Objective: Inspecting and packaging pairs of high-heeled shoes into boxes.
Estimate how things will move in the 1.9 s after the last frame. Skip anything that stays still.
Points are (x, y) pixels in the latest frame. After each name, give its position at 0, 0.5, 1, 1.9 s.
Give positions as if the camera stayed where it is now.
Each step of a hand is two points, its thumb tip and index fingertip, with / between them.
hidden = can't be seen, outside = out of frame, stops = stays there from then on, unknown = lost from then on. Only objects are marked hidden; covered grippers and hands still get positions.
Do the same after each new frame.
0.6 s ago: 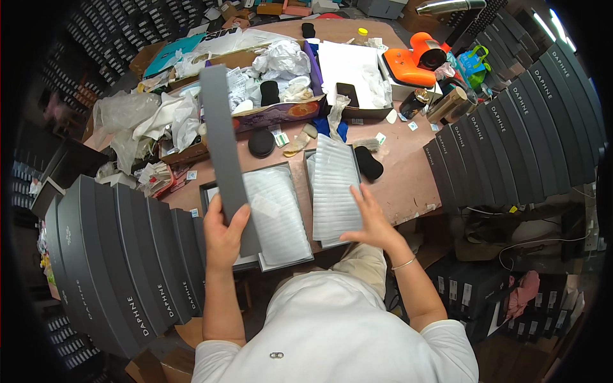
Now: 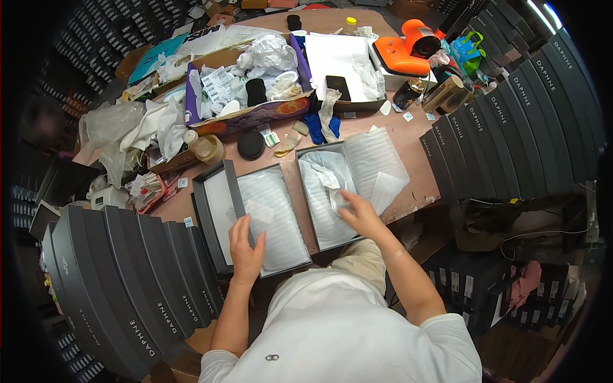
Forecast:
dark gray shoebox lid: (218, 216) (196, 227) stops
white fabric shoe bag: (328, 190) (328, 186) (272, 190) (237, 211)
blue high-heeled sandal: hidden (326, 178) (275, 186) (349, 181)
left hand: (263, 233)/(251, 216) (312, 216)/(321, 209) (269, 215)/(293, 213) (211, 223)/(209, 228)
right hand: (343, 208)/(344, 191) (339, 188)/(350, 155) (323, 203)/(329, 205) (383, 186)/(389, 173)

